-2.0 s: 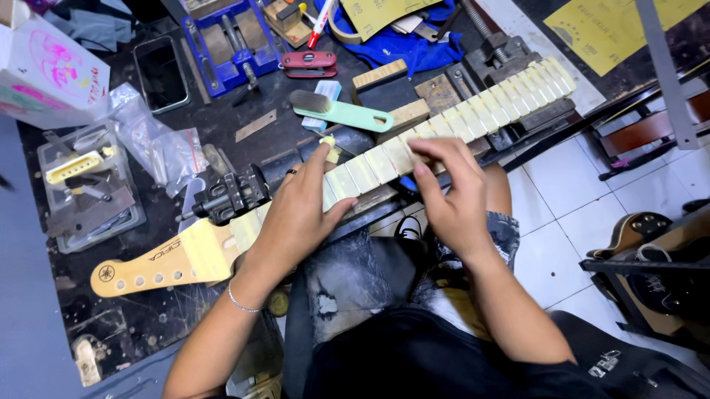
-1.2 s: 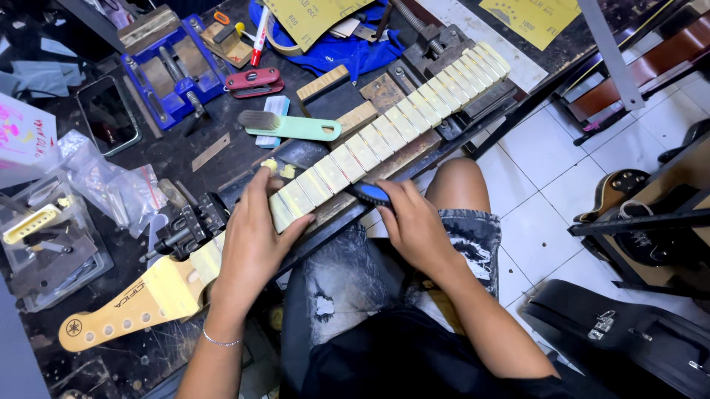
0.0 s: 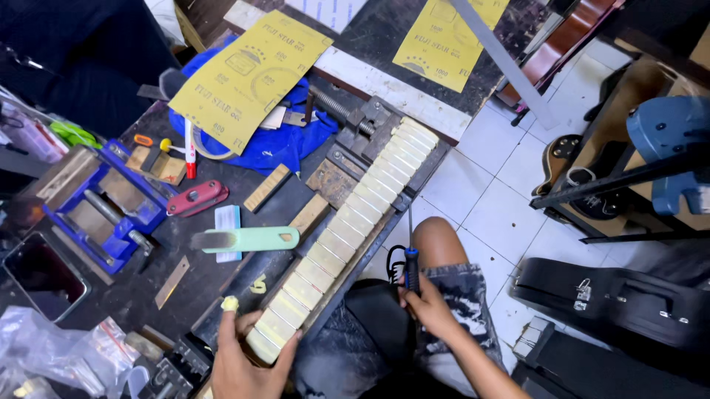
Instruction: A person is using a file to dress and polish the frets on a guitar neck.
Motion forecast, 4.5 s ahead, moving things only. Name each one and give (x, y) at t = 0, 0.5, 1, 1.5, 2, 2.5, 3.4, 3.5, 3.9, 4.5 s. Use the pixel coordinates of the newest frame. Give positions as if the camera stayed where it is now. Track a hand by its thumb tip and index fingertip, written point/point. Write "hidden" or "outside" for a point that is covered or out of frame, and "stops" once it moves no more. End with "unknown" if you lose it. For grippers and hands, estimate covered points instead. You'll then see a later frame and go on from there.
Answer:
fret file with blue and black handle: (412, 254) (417, 260) (401, 263) (404, 258) (428, 258) (429, 256) (419, 253) (415, 253) (411, 288) (383, 283)
left hand: (295, 338)/(224, 303) (299, 339)/(232, 306) (302, 341)/(246, 307) (301, 351)/(228, 316) (297, 352)/(241, 318) (295, 342)/(258, 314) (297, 352)/(259, 305) (294, 352)/(258, 307) (295, 360)/(244, 318) (284, 368)/(253, 346)
right hand: (403, 289)/(400, 284) (398, 284)/(398, 277) (391, 292)/(388, 283) (393, 285)/(388, 278) (407, 281)/(404, 271) (411, 282)/(408, 271) (407, 280)/(404, 271) (405, 281)/(402, 272) (398, 303)/(398, 291) (390, 309)/(390, 303)

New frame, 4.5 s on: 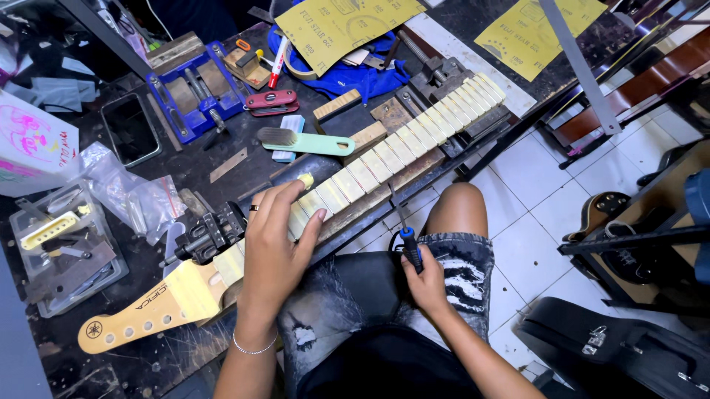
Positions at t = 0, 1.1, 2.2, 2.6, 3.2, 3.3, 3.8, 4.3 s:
fret file with blue and black handle: (406, 233) (422, 236) (385, 272) (380, 273) (411, 239) (405, 243) (403, 234) (385, 211)
left hand: (323, 214)/(304, 184) (334, 221)/(290, 170) (311, 229)/(313, 214) (303, 236)/(316, 216) (328, 210)/(342, 189) (313, 205)/(344, 184) (312, 209)/(346, 184) (316, 204)/(344, 182)
right hand: (405, 259)/(406, 254) (414, 255)/(414, 250) (410, 314)/(402, 272) (400, 323)/(394, 276) (428, 288)/(429, 248) (426, 293)/(421, 250) (429, 275)/(418, 241) (411, 245)/(403, 213)

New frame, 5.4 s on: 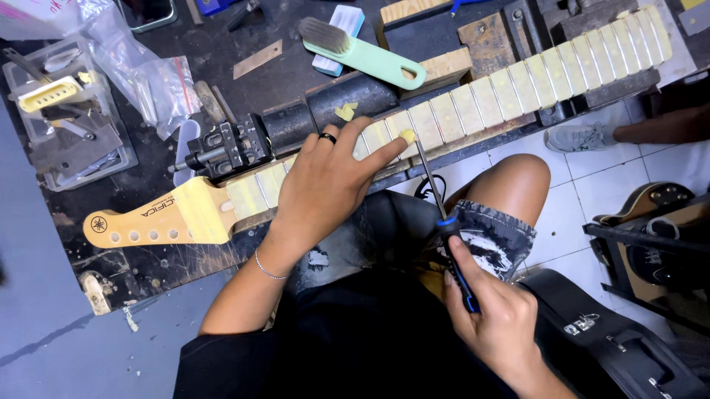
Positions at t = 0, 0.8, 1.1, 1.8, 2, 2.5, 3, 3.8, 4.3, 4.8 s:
fret file with blue and black handle: (447, 224) (440, 199) (444, 210) (430, 186) (445, 222) (430, 184) (444, 216) (436, 174) (434, 173) (439, 181)
right hand: (453, 273)/(456, 241) (447, 253)/(452, 215) (452, 263)/(457, 222) (435, 236)/(436, 197) (453, 275)/(454, 236) (437, 237)/(441, 195) (453, 271)/(461, 230) (451, 227)/(452, 182) (450, 225)/(450, 181) (455, 235)/(454, 189)

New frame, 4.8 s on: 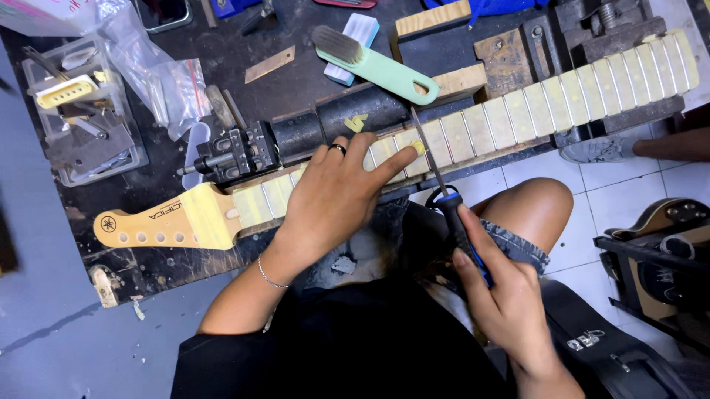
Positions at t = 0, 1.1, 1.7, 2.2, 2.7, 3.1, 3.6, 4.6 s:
fret file with blue and black handle: (448, 199) (462, 240) (450, 198) (443, 227) (443, 221) (438, 203) (490, 235) (424, 239)
left hand: (369, 179)/(411, 148) (371, 181)/(403, 147) (370, 175)/(412, 151) (371, 181)/(407, 149) (369, 175)/(406, 149) (375, 179)/(409, 150) (381, 191)/(393, 139) (357, 198)/(336, 145)
right hand: (462, 256)/(463, 208) (483, 290)/(479, 247) (469, 252)/(468, 206) (447, 279)/(454, 243) (446, 273)/(454, 235) (448, 262)/(453, 220) (464, 286)/(509, 236) (433, 269)/(439, 236)

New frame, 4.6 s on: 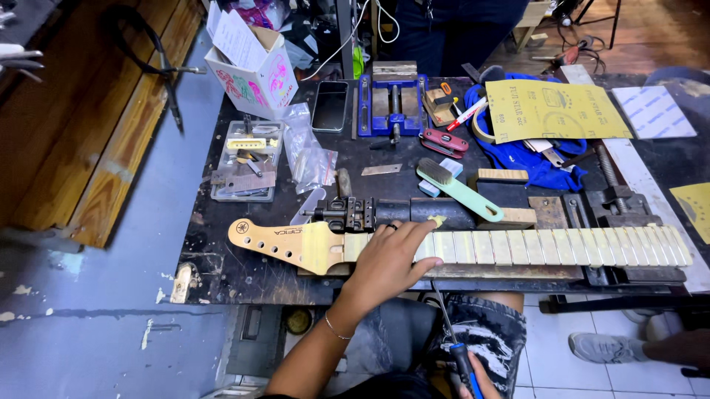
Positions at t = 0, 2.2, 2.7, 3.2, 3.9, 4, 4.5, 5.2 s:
fret file with blue and black handle: (457, 348) hidden (459, 353) (512, 339) (492, 330) (490, 331) (487, 311) (485, 296)
left hand: (440, 263)/(435, 223) (429, 269)/(426, 221) (436, 265)/(437, 218) (437, 266)/(434, 217) (446, 260)/(465, 250) stops

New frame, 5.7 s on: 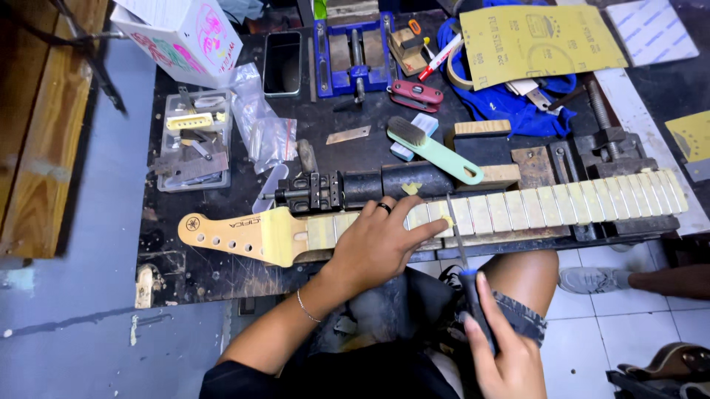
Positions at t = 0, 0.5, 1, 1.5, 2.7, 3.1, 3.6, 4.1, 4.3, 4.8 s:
fret file with blue and black handle: (468, 274) (596, 314) (469, 298) (462, 300) (455, 260) (459, 267) (459, 297) (463, 294) (460, 292) (461, 301)
right hand: (476, 318)/(485, 273) (528, 334)/(551, 310) (466, 348)/(482, 315) (459, 343)/(469, 309) (457, 308)/(459, 272) (462, 315)/(464, 277) (456, 343)/(466, 304) (463, 344)/(464, 302) (460, 347)/(460, 301) (462, 351)/(463, 304)

